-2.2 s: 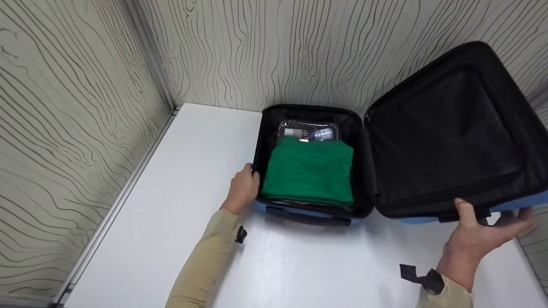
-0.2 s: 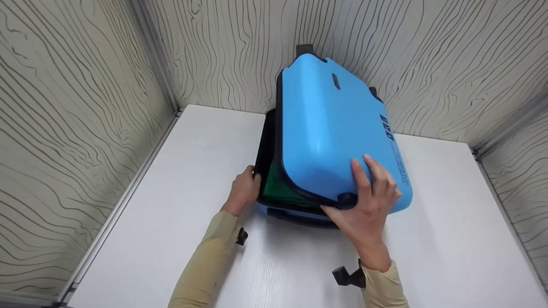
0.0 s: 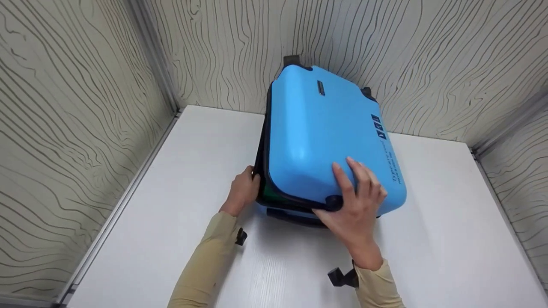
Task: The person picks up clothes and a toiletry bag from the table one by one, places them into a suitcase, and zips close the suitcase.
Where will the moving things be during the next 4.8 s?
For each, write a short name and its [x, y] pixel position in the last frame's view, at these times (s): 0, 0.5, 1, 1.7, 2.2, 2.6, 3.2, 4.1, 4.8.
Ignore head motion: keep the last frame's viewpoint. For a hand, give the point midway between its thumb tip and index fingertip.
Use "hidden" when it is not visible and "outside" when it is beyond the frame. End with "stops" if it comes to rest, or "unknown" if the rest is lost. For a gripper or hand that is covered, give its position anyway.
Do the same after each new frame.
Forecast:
blue hard-shell suitcase: [327, 145] [320, 152] [318, 153] [318, 153] [320, 154] [321, 152] [318, 154] [319, 154] [317, 159]
left hand: [265, 178] [267, 183] [268, 181] [267, 184] [268, 189] [266, 190] [261, 184] [270, 180] [267, 185]
right hand: [329, 191] [303, 199] [301, 200] [301, 203] [299, 206] [300, 200] [300, 204] [392, 185] [385, 206]

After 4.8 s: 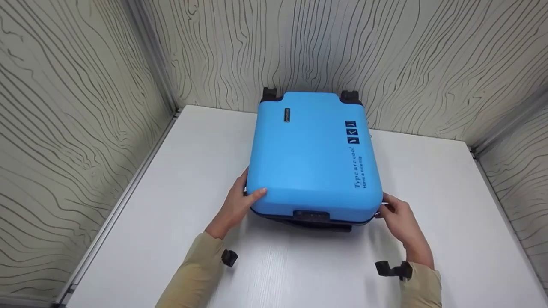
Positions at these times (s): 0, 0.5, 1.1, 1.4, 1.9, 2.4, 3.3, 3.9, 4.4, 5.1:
left hand: [264, 182] [295, 183] [343, 213] [344, 211] [345, 209] [345, 203] unknown
right hand: [383, 203] [385, 202] [381, 210] [380, 209] [382, 208] [384, 221] [354, 238] [329, 237] [319, 232] [328, 249]

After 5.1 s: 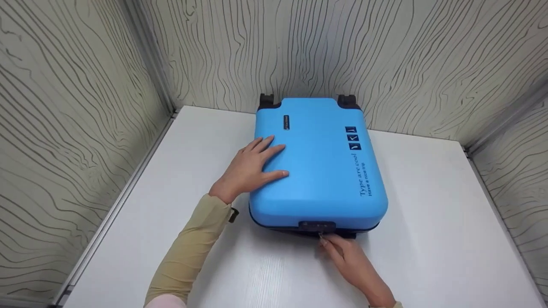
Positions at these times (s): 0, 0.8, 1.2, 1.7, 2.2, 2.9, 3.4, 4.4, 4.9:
blue hard-shell suitcase: [316, 164] [322, 170] [320, 169] [312, 162] [312, 154] [310, 153] [307, 150] stops
left hand: [292, 166] [294, 173] [303, 192] [314, 203] [323, 194] [326, 188] unknown
right hand: [326, 247] [349, 247] [372, 232] [383, 198] [382, 182] [383, 183] [377, 197] [366, 215] [361, 215]

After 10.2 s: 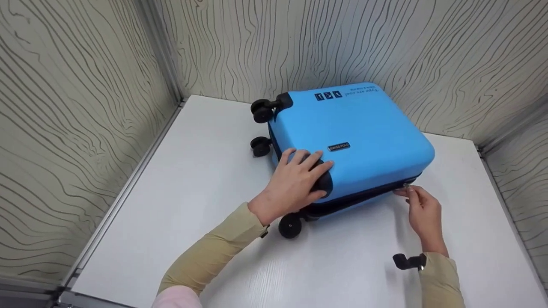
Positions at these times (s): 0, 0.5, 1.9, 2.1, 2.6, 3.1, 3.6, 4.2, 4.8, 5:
left hand: [336, 185] [349, 182] unknown
right hand: [411, 195] [409, 197] [367, 213] [362, 215] [353, 218] [338, 223] [322, 228] [322, 228] [330, 235] [333, 234]

